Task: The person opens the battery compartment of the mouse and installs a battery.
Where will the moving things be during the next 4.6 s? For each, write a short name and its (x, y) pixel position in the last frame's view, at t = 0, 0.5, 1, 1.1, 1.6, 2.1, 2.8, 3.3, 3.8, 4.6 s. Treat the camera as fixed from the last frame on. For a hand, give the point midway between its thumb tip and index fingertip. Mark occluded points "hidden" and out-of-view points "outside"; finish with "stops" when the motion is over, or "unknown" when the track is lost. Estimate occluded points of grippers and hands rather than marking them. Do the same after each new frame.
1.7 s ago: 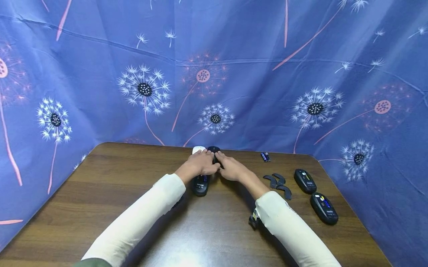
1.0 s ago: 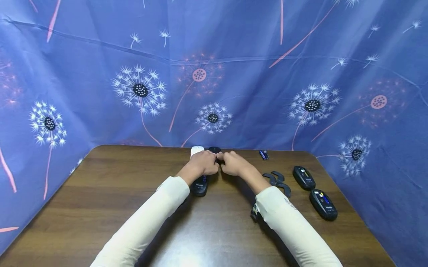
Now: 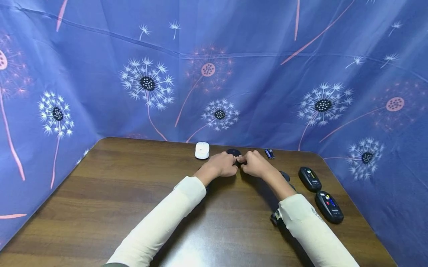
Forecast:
black wireless mouse: (234, 156) (240, 158) (242, 163) (241, 164) (241, 165) stops
left hand: (236, 169) (240, 172) (240, 177) (240, 179) (240, 182) (245, 175) (246, 162) stops
right hand: (244, 163) (250, 171) (249, 177) (249, 179) (247, 179) (247, 171) (251, 161) (251, 161) (252, 161) (273, 150)

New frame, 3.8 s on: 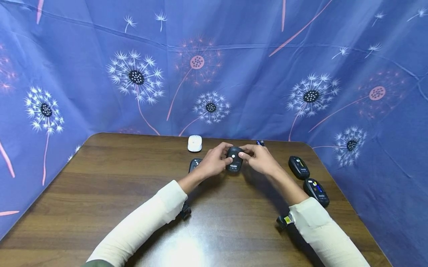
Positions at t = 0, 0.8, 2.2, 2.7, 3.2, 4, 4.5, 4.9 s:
black and white battery: (262, 143) (262, 143) (262, 143) (268, 145) (267, 144) (255, 151) (245, 153) (244, 153)
right hand: (243, 153) (264, 142) (277, 150) (275, 148) (274, 146) (260, 150) (234, 152) (236, 152)

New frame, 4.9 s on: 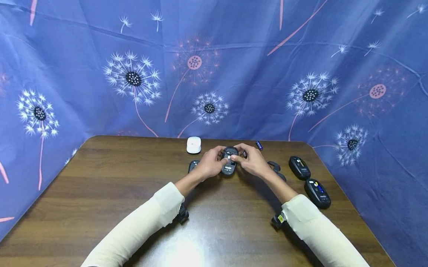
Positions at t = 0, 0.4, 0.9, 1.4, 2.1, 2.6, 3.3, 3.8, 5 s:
black wireless mouse: (229, 162) (229, 164) (228, 164) (228, 164) (228, 163) (229, 164) (230, 160) (231, 161) (239, 170)
black battery cover: (232, 151) (239, 145) (245, 161) stops
black and white battery: (244, 154) (250, 149) (255, 153) (259, 157) (245, 157) (237, 154) (234, 155) (236, 157) (242, 165)
left hand: (232, 154) (232, 156) (231, 156) (232, 156) (231, 155) (233, 156) (232, 153) (234, 153) (241, 164)
right hand: (235, 153) (242, 146) (252, 160) (255, 159) (247, 156) (239, 152) (237, 148) (239, 151) (248, 165)

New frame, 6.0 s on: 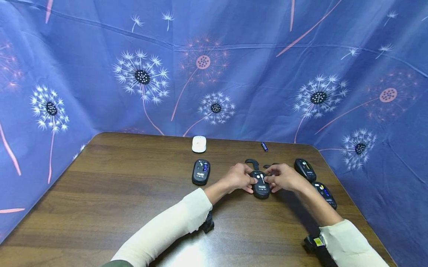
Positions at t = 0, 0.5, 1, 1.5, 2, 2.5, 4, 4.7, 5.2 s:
black wireless mouse: (259, 184) (270, 188) (270, 189) (272, 185) stops
black and white battery: (263, 179) (272, 182) stops
white wireless mouse: (199, 144) (199, 144) (199, 144) (199, 144) (199, 144) hidden (206, 144) (214, 143) (218, 145)
left hand: (262, 180) (270, 185) (269, 183) (256, 159) (231, 144) (216, 142) (203, 144) (212, 142) (218, 140)
right hand: (269, 179) (279, 182) (280, 180) (272, 166) (247, 154) (225, 152) (216, 141) (221, 139) (225, 136)

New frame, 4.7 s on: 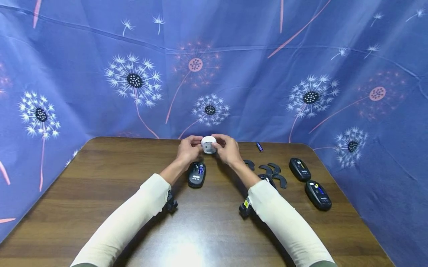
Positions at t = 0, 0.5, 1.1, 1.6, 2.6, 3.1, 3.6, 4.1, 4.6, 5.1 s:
white battery cover: hidden (213, 139) (215, 137) (218, 135) (224, 165) (223, 170) stops
left hand: (206, 144) (212, 142) (214, 140) (216, 140) (209, 137) stops
right hand: (216, 140) (219, 137) (219, 137) (222, 135) (229, 166) (229, 171) (237, 159) (264, 141) (262, 143) (256, 145)

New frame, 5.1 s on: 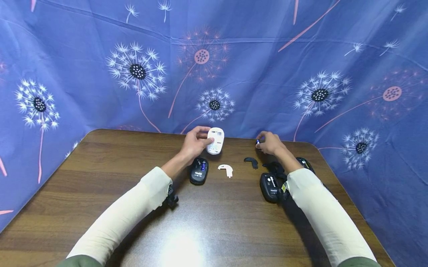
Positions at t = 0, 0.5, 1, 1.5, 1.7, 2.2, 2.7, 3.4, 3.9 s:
blue battery: (259, 141) (249, 138) (231, 137) (223, 138) (222, 138) (222, 137) (222, 140) (224, 140) (220, 142)
right hand: (261, 143) (251, 135) (234, 134) (225, 134) (225, 136) (228, 129) (224, 133) (227, 133) (226, 139)

